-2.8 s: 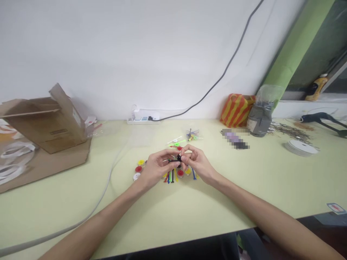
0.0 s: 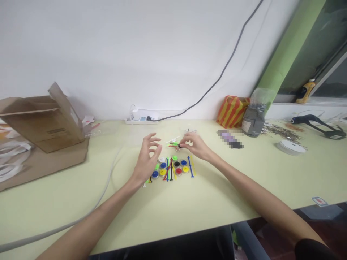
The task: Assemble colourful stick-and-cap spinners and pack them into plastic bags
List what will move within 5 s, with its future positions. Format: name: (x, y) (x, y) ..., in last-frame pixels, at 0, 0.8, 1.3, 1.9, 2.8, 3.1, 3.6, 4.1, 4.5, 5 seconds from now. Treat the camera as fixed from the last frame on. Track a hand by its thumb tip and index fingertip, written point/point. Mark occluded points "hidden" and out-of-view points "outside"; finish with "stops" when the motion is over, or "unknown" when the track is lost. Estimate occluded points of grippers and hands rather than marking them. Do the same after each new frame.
blue spinner cap: (184, 163) (183, 159) (173, 152) (171, 151) (175, 156) (177, 156) (176, 157) (169, 151) (172, 152) (186, 152)
blue spinner stick: (191, 167) (191, 167) (191, 167) (189, 167) (182, 151) (174, 156) (174, 157) (168, 152) (171, 154) (186, 151)
left hand: (162, 147)/(158, 134) (165, 153)/(170, 147) (173, 154)/(175, 149) (171, 152)/(171, 150) (177, 159)/(177, 153) (179, 160)/(179, 154) (178, 163)/(179, 155) (174, 154)/(171, 149) (176, 157)/(171, 149) (166, 154)/(171, 150)
right hand: (179, 146)/(179, 147) (183, 159)/(182, 161) (180, 153)/(180, 151) (187, 162)/(187, 164) (181, 149)/(182, 153) (179, 153)/(181, 154) (177, 154)/(180, 156) (194, 157)/(192, 158) (181, 154)/(178, 148) (185, 152)/(184, 152)

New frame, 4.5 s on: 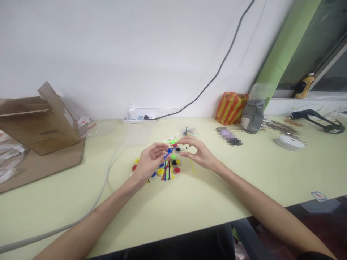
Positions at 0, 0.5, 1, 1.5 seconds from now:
blue spinner cap: (170, 151) (185, 151) (182, 153) hidden
blue spinner stick: (169, 153) (184, 150) (179, 152) (179, 152)
left hand: (174, 156)/(169, 148) (164, 153)/(169, 148) (163, 160)/(174, 163) (164, 159)/(173, 163)
right hand: (179, 153)/(176, 146) (184, 150)/(183, 151) (180, 157)/(177, 155) (179, 160)/(178, 163)

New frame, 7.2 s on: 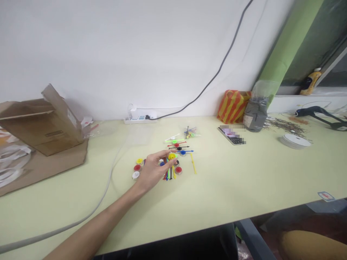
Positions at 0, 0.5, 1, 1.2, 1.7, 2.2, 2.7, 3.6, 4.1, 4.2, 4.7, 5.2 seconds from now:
yellow spinner stick: (194, 164) (194, 164) (194, 164) (194, 164) (195, 171) (167, 143) (169, 154) (161, 157) (162, 153) (162, 153) (162, 152) (164, 154)
left hand: (178, 160)/(177, 153) (178, 159)/(178, 152) (175, 156)/(174, 147) (176, 157)/(176, 150) (176, 157)/(175, 157) (176, 157)/(176, 155) (177, 159)/(178, 159) (176, 156)/(176, 154) (175, 158)/(175, 156) (176, 157)/(175, 156) (176, 157)/(173, 160) (175, 159)/(172, 156)

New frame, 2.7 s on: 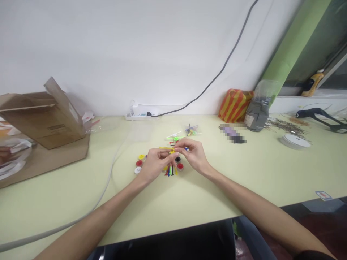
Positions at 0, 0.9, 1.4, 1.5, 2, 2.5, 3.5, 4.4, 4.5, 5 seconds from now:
yellow spinner stick: (173, 149) (165, 152) (166, 148) (166, 148) (166, 147) (169, 149) hidden hidden hidden hidden
clear plastic bag: (139, 131) (139, 131) (139, 131) (139, 131) (139, 131) (139, 131) (139, 131) (141, 132) (142, 130) (156, 135)
left hand: (179, 156)/(179, 156) (178, 152)/(178, 150) (178, 154)/(177, 153) (178, 154)/(177, 153) (178, 153)/(175, 156) (178, 155)/(174, 152) (155, 144)/(160, 145) (140, 132)/(140, 131) (139, 131)/(141, 125) (156, 142)/(160, 126)
right hand: (174, 149)/(175, 150) (178, 150)/(172, 153) (178, 151)/(173, 153) (178, 151)/(174, 153) (177, 152)/(172, 153) (176, 154)/(168, 152) (185, 147)/(182, 148) (162, 125)/(158, 126) (164, 122)/(158, 124) (167, 134)/(168, 123)

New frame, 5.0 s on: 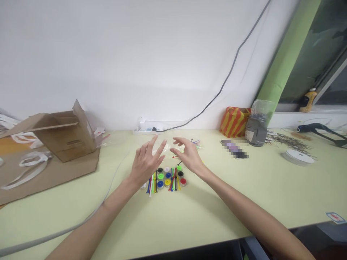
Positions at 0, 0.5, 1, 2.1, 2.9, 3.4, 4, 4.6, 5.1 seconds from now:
blue spinner cap: (190, 161) (190, 161) (190, 161) (190, 161) (190, 161) (190, 161) (197, 154) (151, 159) (153, 159)
blue spinner stick: hidden hidden hidden (190, 159) (190, 159) (190, 159) (195, 153) (153, 154) (154, 155)
yellow spinner cap: hidden hidden hidden (198, 160) (151, 162) (149, 150) (154, 157) (158, 159) (158, 161)
yellow spinner stick: hidden hidden hidden (199, 161) (153, 162) (150, 149) (158, 156) (161, 157) (162, 158)
clear plastic bag: (162, 149) (170, 152) (178, 158) (160, 154) (158, 152) (155, 138) (154, 145) (158, 145) (159, 147)
left hand: (161, 156)/(166, 141) (160, 158)/(165, 145) (158, 160)/(160, 163) (159, 159)/(158, 139) (159, 159)/(153, 139) (154, 151)/(153, 138) (164, 159)/(163, 149) (167, 162)/(167, 148) (168, 161)/(167, 151)
right hand: (172, 148)/(173, 139) (177, 149)/(176, 152) (175, 163)/(166, 163) (202, 160)/(206, 166) (161, 157)/(159, 159) (190, 149)/(185, 148) (202, 150)/(199, 154) (175, 127)/(170, 125) (188, 157)/(186, 157)

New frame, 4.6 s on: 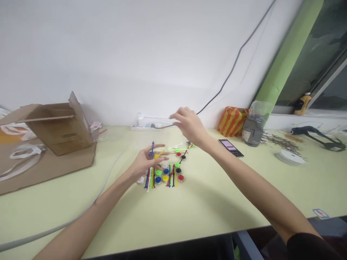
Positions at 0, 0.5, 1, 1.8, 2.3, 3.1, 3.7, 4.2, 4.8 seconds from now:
black stick-and-cap spinner: (183, 157) (183, 157) (189, 141) (158, 151) (161, 154) (160, 152) (160, 154) stops
blue spinner stick: (152, 150) (153, 151) (155, 152) (156, 153) (158, 155) hidden hidden hidden hidden
yellow spinner stick: (160, 154) (161, 155) (162, 155) (163, 155) (166, 158) hidden hidden hidden hidden
clear plastic bag: (158, 142) (158, 143) (160, 145) (160, 144) (162, 147) stops
red stick-and-cap spinner: (178, 154) (178, 154) (178, 154) (178, 154) (187, 123) (155, 151) (155, 152) stops
green stick-and-cap spinner: (177, 150) (177, 150) (177, 150) (177, 150) (177, 150) (178, 151) (182, 141) (170, 128) (163, 149)
right hand: (175, 124)/(170, 122) (186, 155)/(184, 155) (197, 134)/(195, 138) (185, 148)/(184, 147) (198, 116)/(193, 120) (188, 150)/(186, 153) (191, 141)/(190, 143) (178, 121)/(179, 129) (170, 128)/(169, 135)

